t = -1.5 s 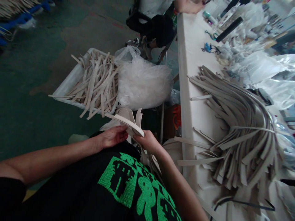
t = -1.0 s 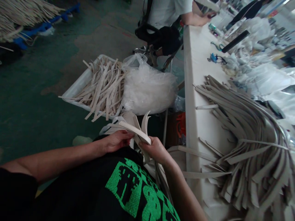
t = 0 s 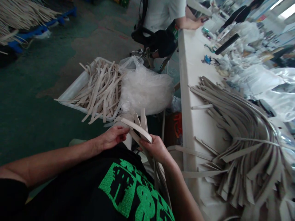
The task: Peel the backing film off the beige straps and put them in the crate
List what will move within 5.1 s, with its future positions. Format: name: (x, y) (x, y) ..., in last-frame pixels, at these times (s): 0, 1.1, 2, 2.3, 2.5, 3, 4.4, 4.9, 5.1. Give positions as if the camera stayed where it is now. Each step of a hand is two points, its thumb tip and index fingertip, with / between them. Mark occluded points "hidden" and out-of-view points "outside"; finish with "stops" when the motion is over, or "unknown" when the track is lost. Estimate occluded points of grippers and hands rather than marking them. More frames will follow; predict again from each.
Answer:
bunch of beige straps: (147, 138) (152, 139) (154, 143) (155, 136) (154, 142) (159, 138) (174, 129) (171, 128) (174, 128)
beige strap: (132, 133) (137, 133) (141, 141) (141, 144) (141, 143) (134, 137) (149, 139) (148, 134) (146, 131)
left hand: (132, 131)/(128, 132) (136, 131)/(132, 131) (138, 138)/(135, 138) (139, 141)/(134, 140) (137, 139)/(135, 139) (126, 124)/(131, 125) (141, 143)/(137, 144) (149, 138)/(145, 142) (140, 137)/(136, 142)
right hand: (135, 140)/(137, 140) (142, 141)/(142, 142) (147, 148)/(147, 149) (145, 137)/(145, 139) (144, 147)/(142, 141) (146, 143)/(148, 144) (169, 124)/(160, 122) (163, 125)/(161, 128) (166, 124)/(162, 126)

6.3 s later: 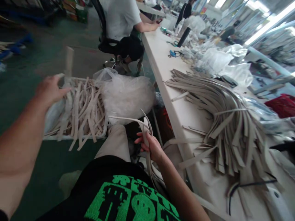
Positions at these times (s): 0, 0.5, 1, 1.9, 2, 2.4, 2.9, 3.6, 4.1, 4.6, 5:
bunch of beige straps: (147, 135) (149, 140) (144, 143) (145, 141) (144, 141) (143, 138) (146, 136) (143, 143) (147, 138) (141, 139) (145, 141)
clear plastic film strip: hidden hidden hidden hidden hidden (102, 126) (114, 131) (125, 143) (126, 143) (129, 144) (132, 148)
left hand: (80, 84)/(63, 80) (134, 130)/(134, 131) (131, 136)/(131, 137) unknown
right hand: (146, 130)/(137, 134) (146, 134)/(137, 138) (138, 141)/(135, 149) (140, 138)/(139, 151) (140, 138)/(138, 151) (140, 136)/(139, 144) (140, 134)/(137, 132) (134, 150)/(136, 149) (137, 138)/(136, 139) (130, 144)/(131, 143) (134, 147)/(136, 150)

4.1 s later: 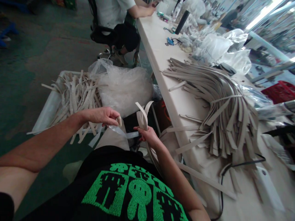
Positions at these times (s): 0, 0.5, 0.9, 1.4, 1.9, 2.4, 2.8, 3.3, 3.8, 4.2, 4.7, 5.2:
bunch of beige straps: (145, 128) (138, 129) (142, 130) (145, 128) (143, 126) (138, 129) (145, 125) (136, 137) (132, 136) (131, 134) (134, 135) (129, 130)
clear plastic film strip: (124, 133) (127, 133) (130, 137) (129, 127) (127, 127) (127, 129) (118, 124) (103, 118) (105, 120) (105, 122) (100, 122) (97, 119)
left hand: (119, 127)/(118, 128) (127, 133)/(126, 134) (116, 115)/(117, 116) (125, 117)/(127, 119) outside (135, 137)/(134, 139) (122, 125)/(119, 127) (104, 112)/(103, 116) (111, 116)/(110, 120) (116, 121)/(115, 123) (115, 126)/(116, 129) (117, 129)/(118, 133)
right hand: (135, 129)/(134, 130) (127, 133)/(129, 133) (131, 136)/(134, 139) (136, 128)/(131, 132) (135, 126)/(130, 126) (130, 131)/(131, 134) (138, 123)/(134, 124) (130, 138)/(125, 142) (124, 134)/(125, 143) (124, 133)/(125, 142) (123, 136)/(128, 139) (122, 137)/(128, 135)

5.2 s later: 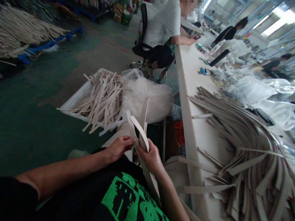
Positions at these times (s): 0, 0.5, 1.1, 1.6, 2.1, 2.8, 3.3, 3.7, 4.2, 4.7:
bunch of beige straps: (145, 144) (150, 151) (149, 145) (150, 149) (160, 143) (158, 147) (160, 146) (157, 142) (169, 143) (175, 139)
beige strap: (135, 138) (139, 146) (142, 148) (143, 151) (144, 153) (139, 145) (125, 134) (139, 140) (140, 141) (144, 149)
clear plastic film strip: (121, 122) (123, 126) (129, 126) (133, 130) (132, 135) (130, 137) (116, 125) (139, 140) (140, 141) (143, 148)
left hand: (136, 139)/(133, 142) (138, 138)/(135, 138) (142, 142)/(139, 141) (140, 142)/(136, 139) (142, 148)/(137, 147) (132, 135)/(138, 144) (104, 104)/(106, 103) (142, 131)/(141, 135) (152, 139)/(146, 149) (139, 154)/(135, 160)
right hand: (137, 149)/(141, 148) (143, 152)/(147, 153) (143, 146)/(148, 151) (143, 149)/(147, 152) (152, 142)/(153, 144) (147, 151)/(150, 147) (154, 149)/(153, 143) (148, 143)/(150, 139) (158, 141)/(160, 135) (165, 137)/(165, 136)

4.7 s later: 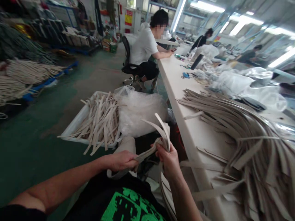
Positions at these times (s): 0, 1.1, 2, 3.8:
bunch of beige straps: (166, 142) (158, 154) (145, 158) (140, 162)
beige strap: (140, 158) (101, 110) hidden hidden
clear plastic film strip: (140, 158) (101, 110) hidden hidden
left hand: (136, 165)/(134, 173) (118, 121)/(120, 120) (141, 142)/(144, 142) (140, 162)/(144, 159)
right hand: (155, 142)/(158, 141) (161, 143)/(153, 144) (142, 173)/(141, 158) (131, 167)/(131, 175)

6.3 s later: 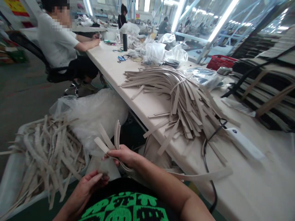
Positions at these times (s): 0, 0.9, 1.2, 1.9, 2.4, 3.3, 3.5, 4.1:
bunch of beige straps: (116, 149) (108, 149) (114, 148) (112, 159) (111, 157) (105, 159) (106, 162) (107, 159)
beige strap: hidden hidden hidden (98, 159) (99, 158) (84, 163) (85, 165) (89, 166)
clear plastic film strip: (103, 176) (102, 163) (88, 158) (86, 156) (86, 156) (49, 162) (46, 159) (56, 173)
left hand: (102, 172)/(104, 172) (106, 168)/(106, 169) (88, 154)/(87, 159) (86, 151)/(87, 153) (90, 152)/(90, 155) (83, 162)/(87, 163) (81, 162)/(82, 164) (88, 164)/(84, 168)
right hand: (106, 154)/(106, 158) (98, 155)/(100, 157) (103, 153)/(107, 160) (108, 165)/(112, 168) (108, 162)/(112, 166) (97, 166)/(105, 170) (95, 168)/(105, 172) (102, 165)/(107, 168)

